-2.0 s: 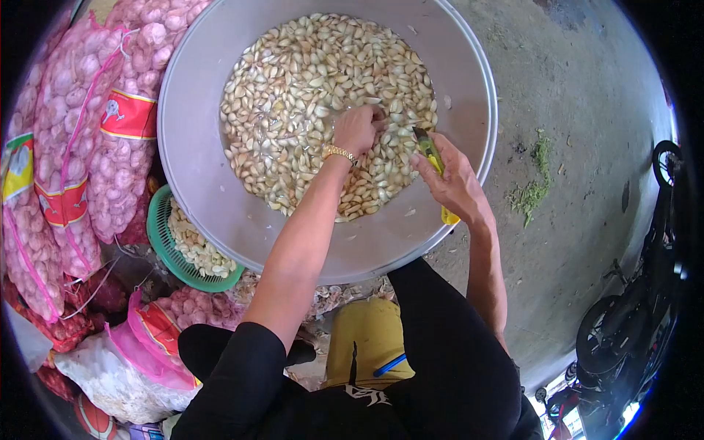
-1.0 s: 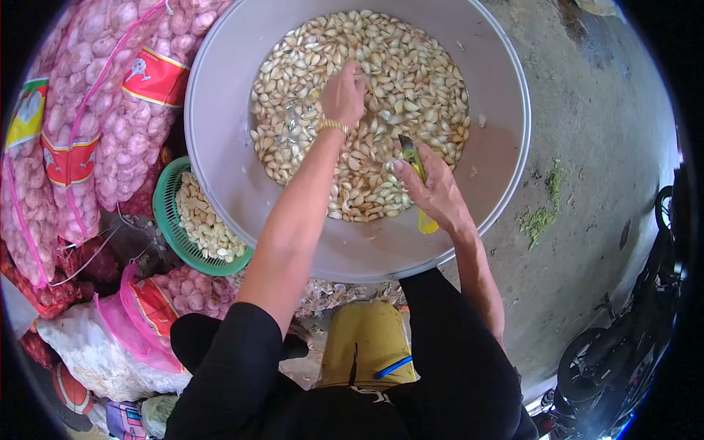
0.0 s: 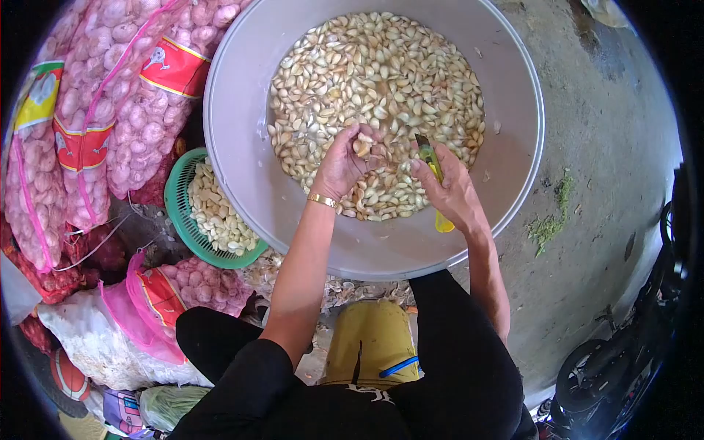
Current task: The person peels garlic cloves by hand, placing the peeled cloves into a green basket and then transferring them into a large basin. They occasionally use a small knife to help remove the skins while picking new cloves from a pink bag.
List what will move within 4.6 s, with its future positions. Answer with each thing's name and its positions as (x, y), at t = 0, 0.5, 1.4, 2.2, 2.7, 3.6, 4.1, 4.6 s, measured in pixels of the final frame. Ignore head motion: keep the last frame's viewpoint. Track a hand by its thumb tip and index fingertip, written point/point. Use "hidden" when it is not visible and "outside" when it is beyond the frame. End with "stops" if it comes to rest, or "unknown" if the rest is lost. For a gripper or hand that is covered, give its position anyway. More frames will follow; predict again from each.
yellow utility knife: (433, 176) (434, 179) (411, 187) (414, 185) (420, 184) (423, 184) (423, 181) (383, 164)
handful of garlic cloves: (362, 145) (330, 125) (326, 158) (343, 124) (336, 136) (356, 149) (339, 161) (324, 186)
left hand: (357, 122)/(368, 133) (341, 109)/(344, 113) (319, 134)/(326, 141) (354, 122)/(349, 118) (352, 134)/(347, 131) (365, 133)/(364, 134) (346, 133)/(349, 139) (306, 156)/(326, 169)
right hand: (414, 164)/(430, 145) (414, 168)/(427, 151) (387, 179)/(399, 161) (393, 174)/(403, 162) (399, 172)/(410, 156) (403, 172)/(415, 153) (403, 170)/(415, 154) (374, 173)/(385, 155)

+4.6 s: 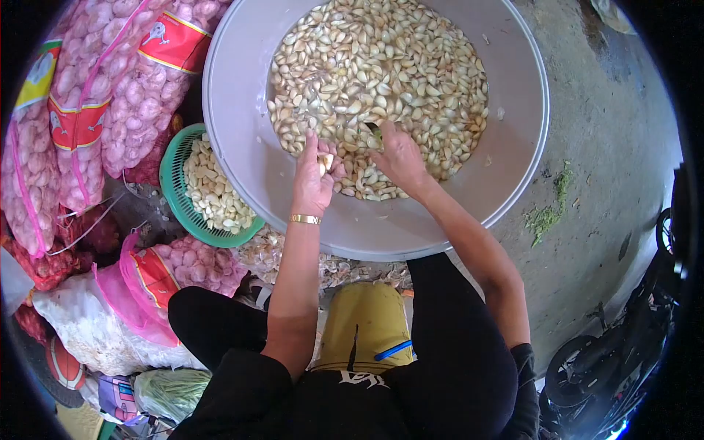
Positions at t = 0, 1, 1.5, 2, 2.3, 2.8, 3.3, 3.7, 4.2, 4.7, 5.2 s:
yellow utility knife: (385, 143) (361, 136) (352, 133) (372, 149) (376, 149) (381, 145) (359, 129) (343, 121) (368, 134) (363, 160) (343, 132)
handful of garlic cloves: (324, 163) (330, 164) (327, 175) (338, 150) (338, 160) (309, 129) (304, 146) (306, 163) (307, 156) (331, 162) (308, 179)
left hand: (307, 132)/(327, 146) (311, 138)/(323, 149) (313, 149)/(321, 156) (313, 134)/(334, 138) (317, 134)/(332, 144) (321, 123)/(308, 117) (301, 127)/(304, 131) (297, 148)/(311, 141) (297, 131)/(312, 124) (319, 138)/(325, 137) (297, 153)/(304, 157)
right hand: (375, 152)/(387, 134) (352, 140)/(364, 132) (351, 142)/(358, 130) (344, 160)/(367, 142) (346, 154)/(366, 142) (357, 141)/(372, 137) (346, 128)/(351, 116) (331, 127)/(335, 113) (336, 134)/(340, 127) (337, 168)/(341, 156) (342, 138)/(336, 119)

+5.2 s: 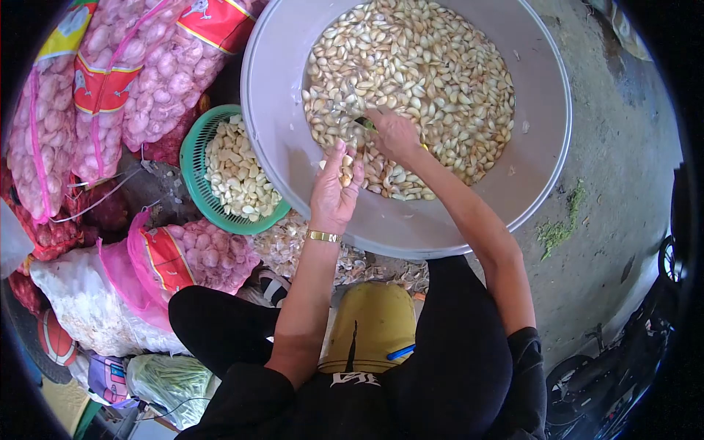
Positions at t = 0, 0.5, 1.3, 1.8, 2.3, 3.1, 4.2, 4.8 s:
yellow utility knife: (376, 129) (399, 144) (432, 249) (215, 398) outside (150, 392) (173, 392) (215, 359)
handful of garlic cloves: (344, 169) (357, 170) (338, 285) (208, 390) (201, 424) (158, 385) (158, 364) (150, 373)
left hand: (337, 142)/(342, 147) (348, 144)/(359, 151) (342, 278)/(348, 280) (202, 394)/(209, 387) (191, 428)/(193, 416) (149, 386)/(150, 376) (144, 362)/(155, 359) (139, 372)/(145, 367)
right hand: (375, 135)/(371, 115) (388, 144)/(389, 129) (377, 268)/(380, 248) (214, 399)/(210, 385) (195, 434)/(191, 423) (144, 387)/(149, 381) (161, 384)/(170, 381) (222, 365)/(213, 357)

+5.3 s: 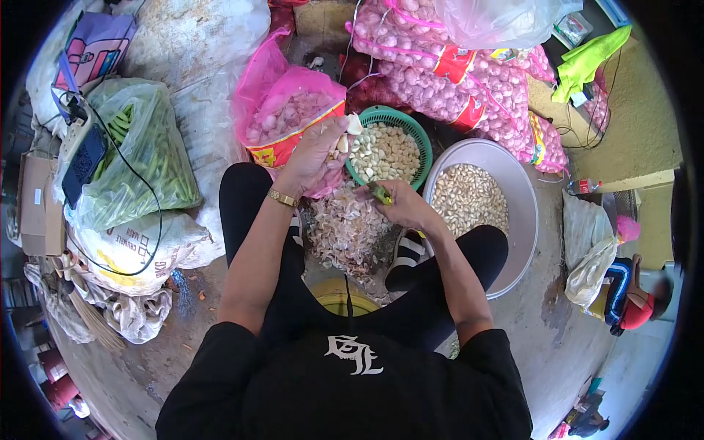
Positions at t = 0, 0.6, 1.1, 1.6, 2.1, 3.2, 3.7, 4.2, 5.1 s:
yellow utility knife: (387, 199) (391, 193) (404, 166) (404, 167) (412, 178) (399, 166) (406, 162) (404, 154) (401, 168)
handful of garlic cloves: (348, 133) (354, 139) (363, 162) (365, 164) (362, 152) (362, 153) (365, 153) (368, 151) (351, 136)
left hand: (342, 117)/(355, 129) (350, 122)/(358, 136) (372, 145)/(374, 157) (373, 145)/(372, 163) (360, 135)/(364, 152) (360, 133)/(373, 143) (367, 139)/(376, 144) (370, 138)/(380, 140) (347, 120)/(367, 122)
right hand: (367, 205)/(366, 197) (367, 190)/(371, 181) (386, 159)/(392, 152) (382, 164)/(389, 158) (373, 173)/(385, 169) (369, 160)/(371, 154) (383, 146)/(381, 148) (384, 142)/(382, 147) (379, 164)/(381, 159)

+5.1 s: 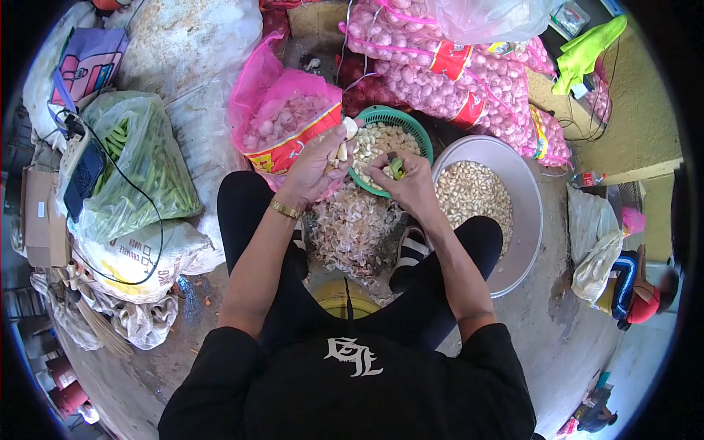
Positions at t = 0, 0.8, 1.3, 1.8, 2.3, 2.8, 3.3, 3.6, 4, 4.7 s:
yellow utility knife: (397, 170) (392, 160) (389, 161) (403, 167) (402, 168) (397, 190) (393, 181) (391, 188) (398, 169) (391, 165)
handful of garlic cloves: (344, 141) (349, 169) (350, 173) (354, 174) (353, 172) (337, 147) (341, 156) (341, 155) (347, 166) (351, 174)
left hand: (339, 125)/(360, 125) (348, 147)/(357, 172) (352, 151)/(358, 178) (359, 148)/(363, 180) (358, 145)/(364, 170) (337, 129)/(363, 139) (342, 137)/(362, 143) (342, 136)/(359, 144) (349, 146)/(360, 161) (359, 153)/(362, 172)
right hand: (374, 168)/(377, 162) (378, 161)/(382, 154) (368, 168)/(383, 160) (373, 168)/(386, 164) (370, 171)/(388, 162) (374, 198)/(377, 184) (371, 186)/(375, 171) (375, 196)/(373, 182) (374, 167)/(386, 149) (368, 177)/(384, 157)

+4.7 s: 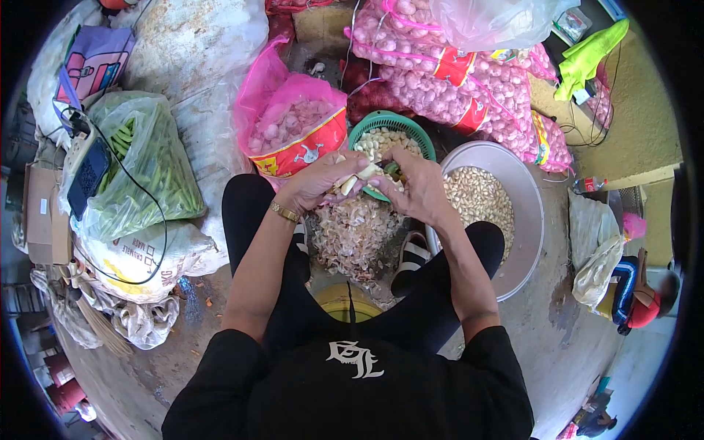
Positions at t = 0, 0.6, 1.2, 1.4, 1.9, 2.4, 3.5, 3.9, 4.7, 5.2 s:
yellow utility knife: (396, 170) (404, 176) (415, 171) (416, 171) (414, 174) (419, 169) (404, 196) (408, 177) (409, 174) (416, 176)
handful of garlic cloves: (356, 178) (356, 178) (365, 175) (366, 176) (365, 176) (368, 174) (350, 161) (359, 168) (365, 176) (366, 178)
left hand: (364, 158)/(368, 176) (367, 161)/(365, 175) (374, 156)/(374, 168) (375, 154)/(374, 165) (374, 157)/(373, 168) (377, 155)/(380, 166) (352, 142)/(358, 157) (364, 146)/(363, 164) (376, 153)/(377, 167) (375, 160)/(375, 167)
right hand: (373, 181)/(389, 162) (370, 179)/(387, 167) (374, 175)/(405, 159) (374, 176)/(402, 160) (373, 176)/(399, 167) (375, 176)/(405, 158) (385, 202)/(377, 192) (382, 180)/(389, 166) (379, 177)/(396, 166) (377, 180)/(400, 165)

